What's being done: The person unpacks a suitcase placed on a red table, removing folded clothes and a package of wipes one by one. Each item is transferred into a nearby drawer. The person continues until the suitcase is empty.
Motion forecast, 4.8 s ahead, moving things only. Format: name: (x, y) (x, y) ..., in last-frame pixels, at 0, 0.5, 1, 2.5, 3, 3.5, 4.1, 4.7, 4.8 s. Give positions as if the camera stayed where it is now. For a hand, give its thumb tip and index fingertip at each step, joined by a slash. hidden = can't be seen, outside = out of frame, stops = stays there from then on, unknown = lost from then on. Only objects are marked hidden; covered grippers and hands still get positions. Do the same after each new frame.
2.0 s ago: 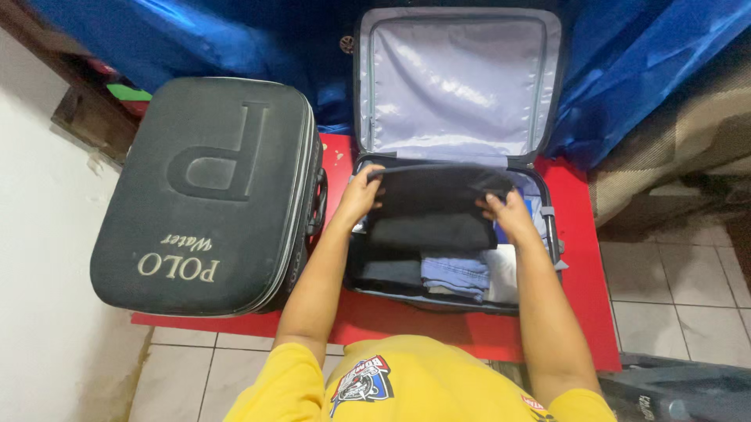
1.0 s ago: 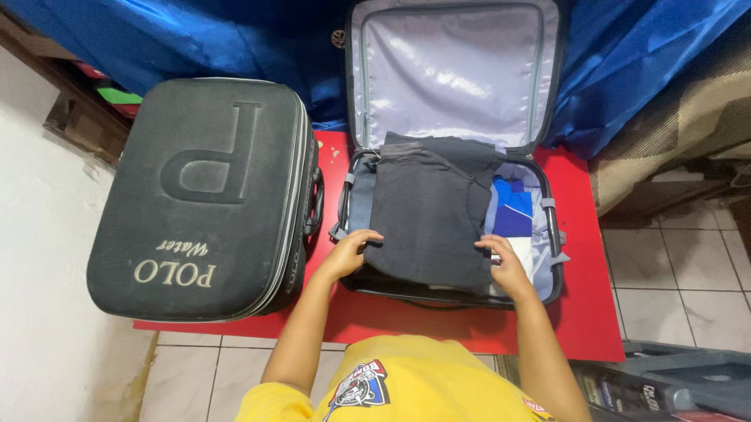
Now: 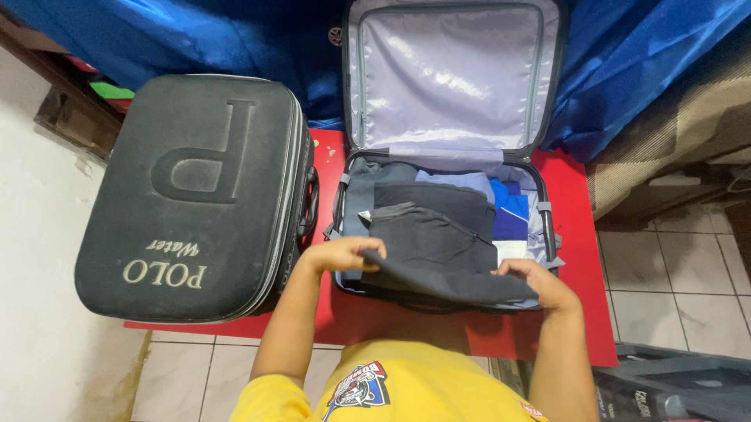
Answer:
black folded shirt: (434, 249) (430, 227) (433, 229) stops
left hand: (374, 268)/(379, 261) (386, 235)/(378, 218) (379, 235)/(365, 207) (433, 245)/(415, 201) (460, 280)/(469, 257) (452, 283)/(464, 264) (393, 246)/(380, 220) (387, 246)/(371, 244) (385, 246)/(372, 247)
right hand: (504, 277)/(502, 272) (475, 241)/(475, 227) (479, 244)/(476, 234) (442, 230)/(456, 207) (473, 228)/(473, 208) (456, 220)/(467, 201) (481, 261)/(497, 255) (486, 264)/(488, 259) (487, 264)/(487, 257)

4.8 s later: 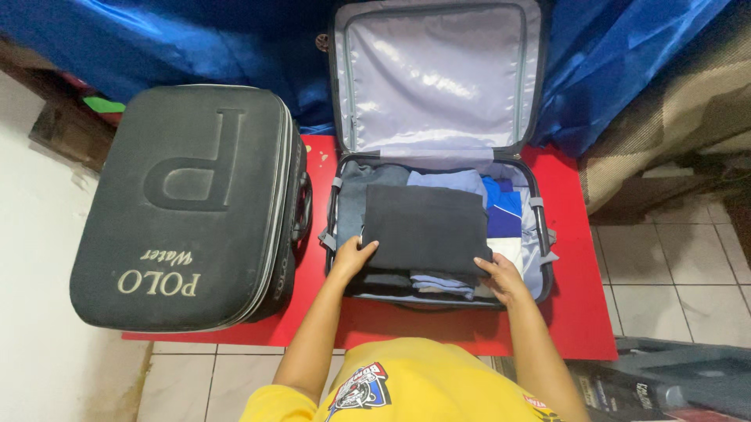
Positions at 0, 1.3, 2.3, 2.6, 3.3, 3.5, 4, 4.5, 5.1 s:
black folded shirt: (425, 230) (401, 243) (472, 283) (547, 322) outside outside outside outside outside
left hand: (376, 245)/(363, 247) (354, 236)/(353, 204) (416, 257)/(435, 211) (487, 280)/(526, 232) outside outside outside outside outside
right hand: (477, 259)/(477, 253) (442, 252)/(453, 214) (508, 321)/(554, 287) (581, 380)/(654, 357) outside outside outside outside outside

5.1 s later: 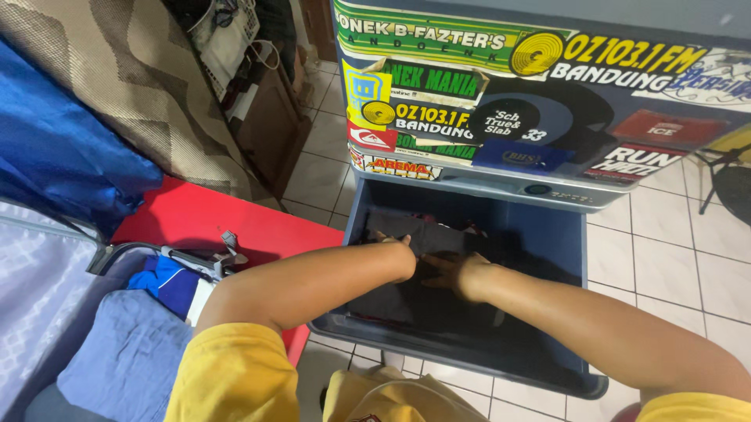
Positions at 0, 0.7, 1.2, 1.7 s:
black folded shirt: (420, 279) (391, 321) hidden hidden
left hand: (388, 283)/(418, 259) (391, 303)/(389, 258) (236, 379)/(210, 322) outside
right hand: (467, 293)/(420, 283) (419, 312)/(393, 275) (244, 389)/(217, 353) outside

